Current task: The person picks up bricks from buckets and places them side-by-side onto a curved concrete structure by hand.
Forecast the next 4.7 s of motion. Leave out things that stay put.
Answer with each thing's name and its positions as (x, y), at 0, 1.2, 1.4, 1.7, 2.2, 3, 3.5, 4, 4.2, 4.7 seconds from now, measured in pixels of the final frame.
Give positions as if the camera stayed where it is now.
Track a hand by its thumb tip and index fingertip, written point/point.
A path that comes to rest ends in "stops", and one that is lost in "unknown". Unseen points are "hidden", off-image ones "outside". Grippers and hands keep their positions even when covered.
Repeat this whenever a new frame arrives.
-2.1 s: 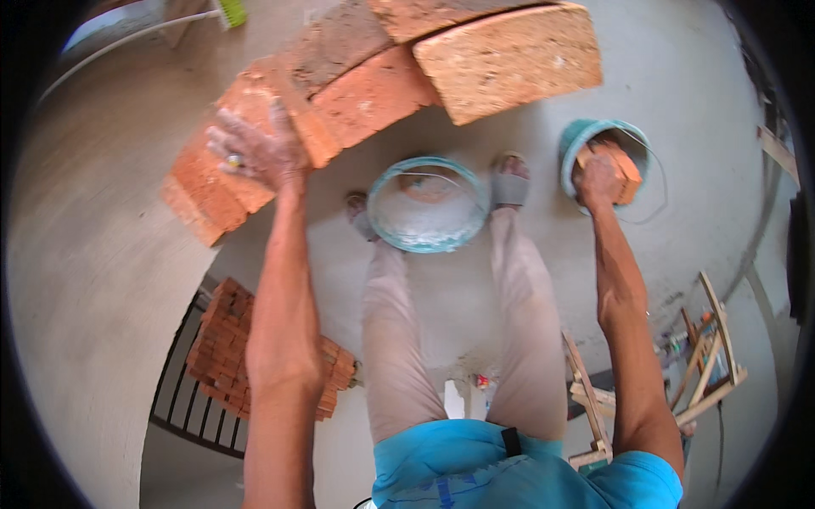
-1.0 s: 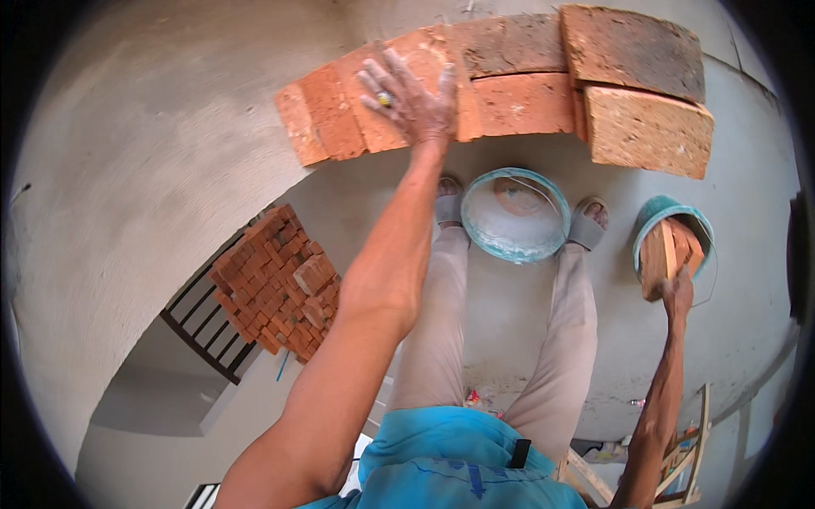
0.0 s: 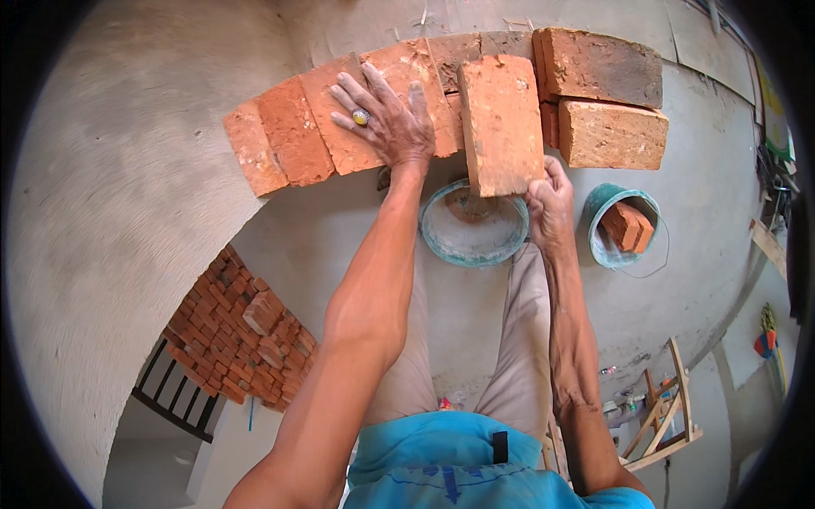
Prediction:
plain orange brick: (502, 125) (474, 91) stops
right hand: (531, 183)/(529, 160) (513, 145)/(516, 119) (514, 171)/(518, 146) (504, 167)/(499, 156) (491, 203)/(490, 181) (460, 295)/(455, 277) (463, 289)/(457, 271) stops

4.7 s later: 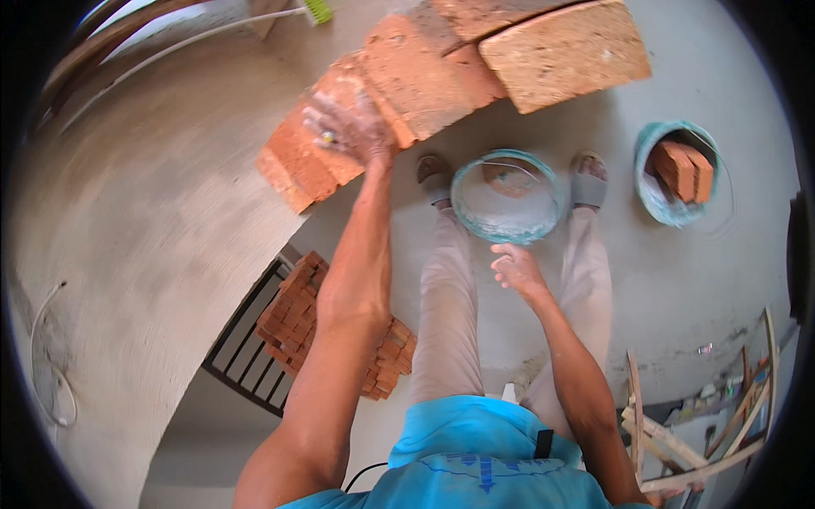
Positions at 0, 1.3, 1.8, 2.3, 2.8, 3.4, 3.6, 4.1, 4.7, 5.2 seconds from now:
orange brick with blackened end: (674, 171) (669, 162) (666, 162) (670, 193) (595, 231) (426, 59) (445, 58) (467, 66) (440, 45) (449, 49)
left hand: (360, 92)/(312, 98) (360, 93)/(312, 101) (358, 95)/(311, 103) (366, 93)/(315, 100) (372, 104)/(324, 103) (443, 67)/(436, 55) (451, 76)/(408, 56) (480, 32)/(398, 26) (423, 12)/(374, 1) outside
right hand: (495, 264)/(490, 249) (677, 173)/(694, 160) (672, 166)/(683, 158) (684, 227)/(696, 209) (624, 297)/(649, 246) (468, 127)/(490, 70) (492, 162)/(488, 103) (509, 156)/(532, 114) (476, 152)/(492, 104) (487, 135)/(504, 109)

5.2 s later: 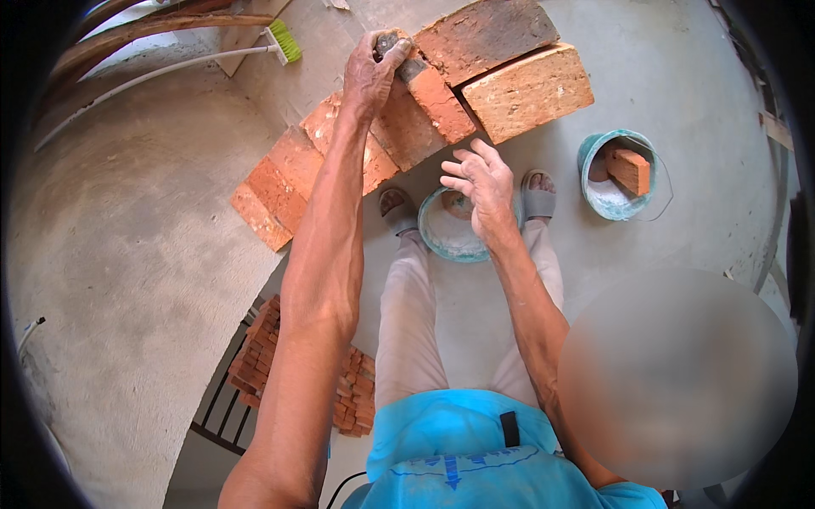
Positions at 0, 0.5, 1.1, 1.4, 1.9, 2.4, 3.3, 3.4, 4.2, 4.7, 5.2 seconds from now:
orange brick with blackened end: (429, 89) (434, 95) (436, 96) (436, 96) (433, 98) (435, 99) (416, 98) (416, 99) (321, 199) (334, 206) (283, 207)
left hand: (409, 44)/(395, 39) (416, 52)/(400, 48) (418, 51)/(405, 47) (419, 50)/(403, 45) (412, 50)/(397, 46) (424, 57)/(406, 51) (432, 103)/(396, 89) (431, 108)/(394, 93) (295, 223)/(273, 203) (309, 223)/(308, 211) (273, 227)/(274, 216)
right hand: (466, 163)/(474, 140) (455, 157)/(460, 136) (488, 130)/(474, 134) (482, 127)/(474, 133) (480, 127)/(469, 130) (484, 135)/(467, 138) (487, 156)/(469, 146) (486, 157)/(469, 146) (390, 210)/(387, 201) (393, 200)/(397, 196) (329, 193)/(338, 192)

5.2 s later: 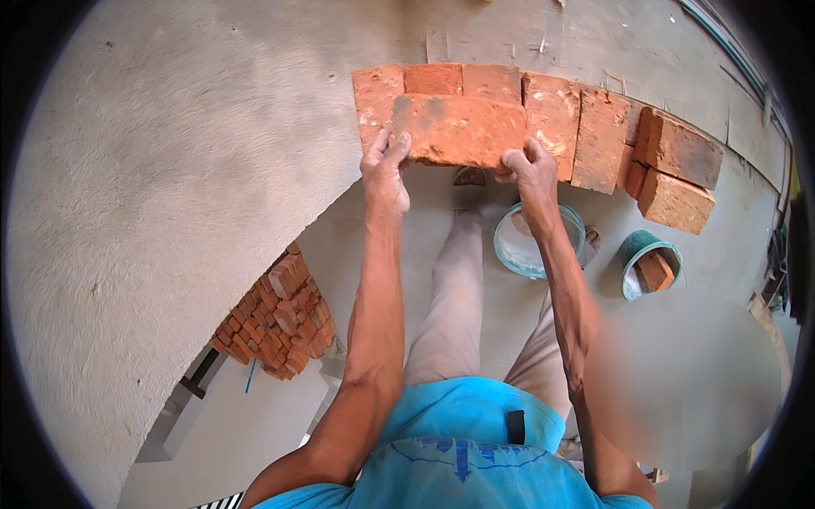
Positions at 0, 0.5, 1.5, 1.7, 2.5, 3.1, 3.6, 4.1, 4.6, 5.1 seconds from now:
orange brick with blackened end: (458, 130) (411, 91) (413, 94) (409, 92) stops
smooth orange brick: (655, 271) (655, 271) (655, 271) (655, 271) (655, 271) (654, 269) (652, 269) (655, 318) (533, 218) (409, 158)
left hand: (405, 136)/(397, 123) (372, 106)/(364, 98) (390, 123)/(388, 65) (384, 119)/(383, 64) (408, 142)/(401, 86) (383, 325)/(372, 302) (423, 325)/(404, 306) (446, 308)/(429, 288) (455, 248)/(460, 238) (401, 175)/(417, 166)
right hand: (508, 152)/(509, 156) (458, 104)/(461, 100) (465, 121)/(470, 100) (462, 120)/(468, 93) (613, 290)/(622, 280) (652, 279)/(666, 280) (650, 278)/(661, 277) (656, 338)/(665, 326) (571, 241)/(570, 213) (450, 161)/(452, 143)

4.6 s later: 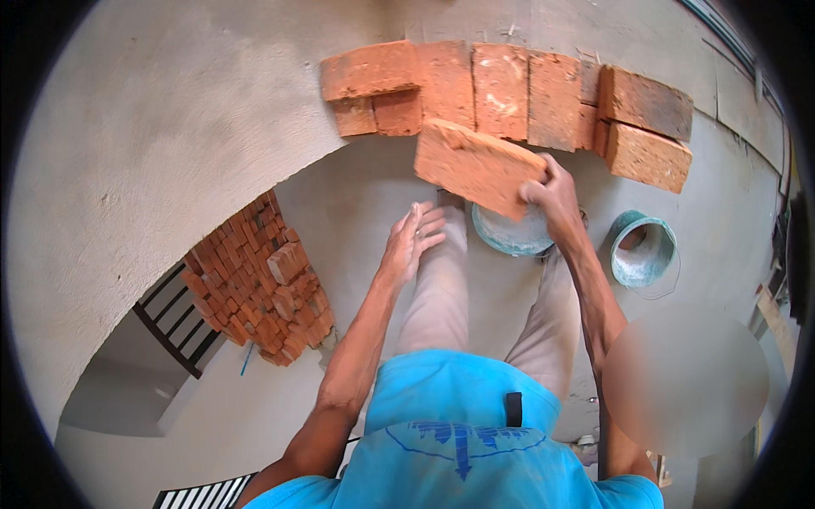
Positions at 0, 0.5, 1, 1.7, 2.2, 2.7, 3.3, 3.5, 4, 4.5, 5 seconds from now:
smooth orange brick: (479, 168) (370, 129) (376, 125) (373, 123) (376, 121) (365, 118) stops
gray-stained brick: (647, 103) (647, 103) (647, 103) (647, 103) (647, 103) (653, 112) (645, 104) (646, 104) (574, 69) (476, 65) (464, 63)
left hand: (415, 207)/(428, 205) (368, 145)/(386, 140) (375, 140)/(389, 145) (371, 136)/(384, 141) (374, 141)/(389, 149) (542, 143)/(536, 137) (631, 117)/(605, 113) (635, 116)/(608, 109) (551, 76)/(518, 77) (454, 84)/(420, 76) (448, 97)/(418, 38)
right hand: (523, 191)/(524, 168) (406, 128)/(413, 115) (425, 124)/(435, 100) (419, 102)/(419, 76) (458, 76)/(444, 45) (683, 117)/(698, 109) (674, 115)/(684, 104) (676, 115)/(683, 105) (616, 92)/(625, 76) (528, 72)/(537, 68) (516, 67)/(524, 65)

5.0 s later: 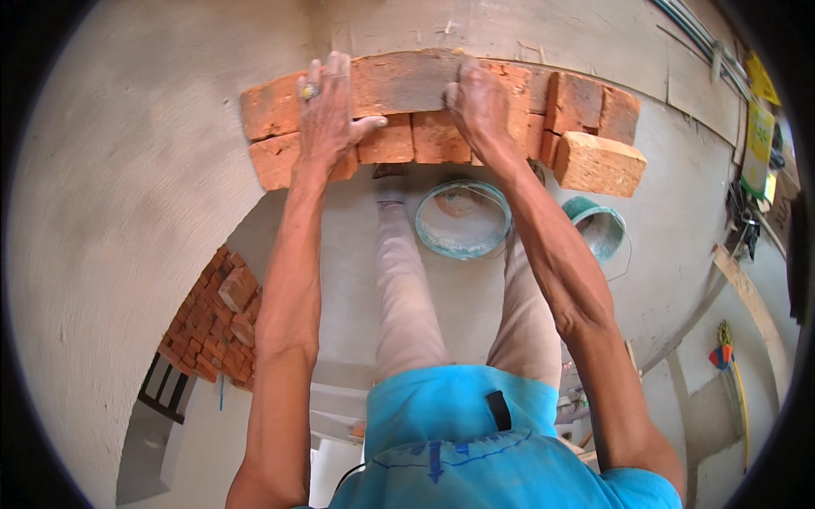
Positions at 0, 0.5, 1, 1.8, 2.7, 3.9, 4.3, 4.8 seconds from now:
pale tan brick: (600, 164) (599, 165) (596, 162) (413, 145) stops
cracked red and gray brick: (573, 107) (573, 107) (573, 107) (573, 107) (573, 107) (543, 120) stops
orange brick with dark patch: (619, 117) (619, 117) (619, 117) (619, 117) (619, 117) (586, 127) (579, 125) (573, 128)
left hand: (385, 119)/(349, 56) (380, 122)/(348, 56) (377, 118)/(349, 54) (374, 105)/(348, 62) (389, 96)/(352, 59) unknown
right hand: (461, 80)/(469, 77) (580, 178)/(589, 129) (601, 177)/(589, 138) (465, 172)/(446, 133) (575, 164)/(593, 136) (595, 136)/(605, 125) (597, 136)/(608, 122) (614, 153)/(612, 143)

